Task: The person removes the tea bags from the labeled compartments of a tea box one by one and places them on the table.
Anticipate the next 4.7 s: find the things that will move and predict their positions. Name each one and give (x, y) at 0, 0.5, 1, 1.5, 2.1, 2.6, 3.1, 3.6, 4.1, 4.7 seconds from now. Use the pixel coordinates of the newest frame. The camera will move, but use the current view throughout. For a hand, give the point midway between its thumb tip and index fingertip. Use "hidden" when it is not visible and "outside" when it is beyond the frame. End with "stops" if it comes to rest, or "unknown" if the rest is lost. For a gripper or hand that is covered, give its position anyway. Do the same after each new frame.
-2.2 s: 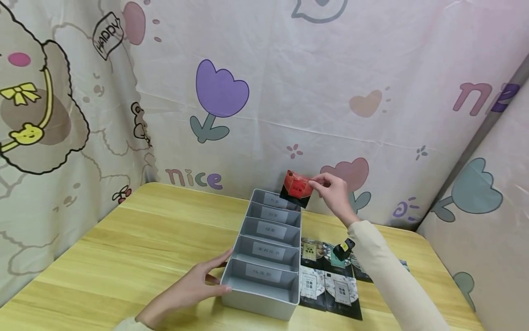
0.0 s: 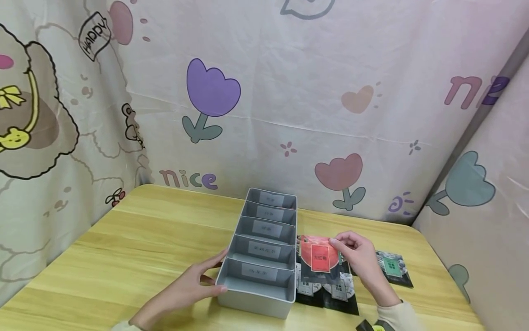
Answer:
red and black tea bag: (320, 259) (361, 286) (379, 294) (377, 295) (368, 297) stops
right hand: (329, 243) (368, 270) (382, 281) (382, 281) (383, 274) (383, 274) (370, 268) (339, 228) (311, 206) (290, 202)

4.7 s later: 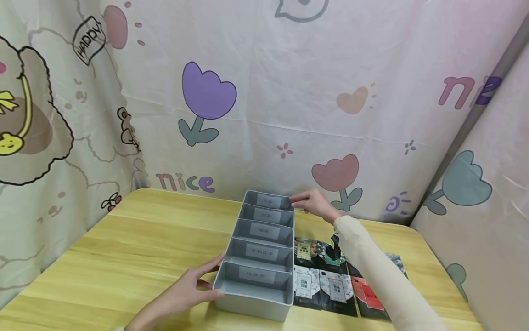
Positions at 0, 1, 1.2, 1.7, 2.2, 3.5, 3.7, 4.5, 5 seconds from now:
red and black tea bag: hidden hidden hidden (276, 208) (278, 199) (287, 221) (289, 228) (299, 252) (312, 257)
right hand: (287, 204) (280, 213) (280, 214) (282, 212) (282, 196) (292, 208) (297, 215) (304, 240) (320, 244)

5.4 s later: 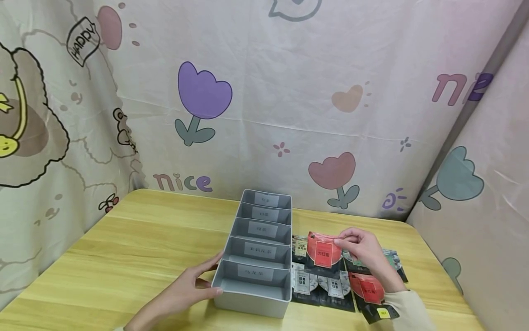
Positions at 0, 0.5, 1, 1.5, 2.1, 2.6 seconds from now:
red and black tea bag: (324, 255) (350, 259) (393, 276) (409, 292) (405, 294) (401, 296)
right hand: (333, 243) (357, 243) (400, 262) (414, 278) (409, 281) (408, 280)

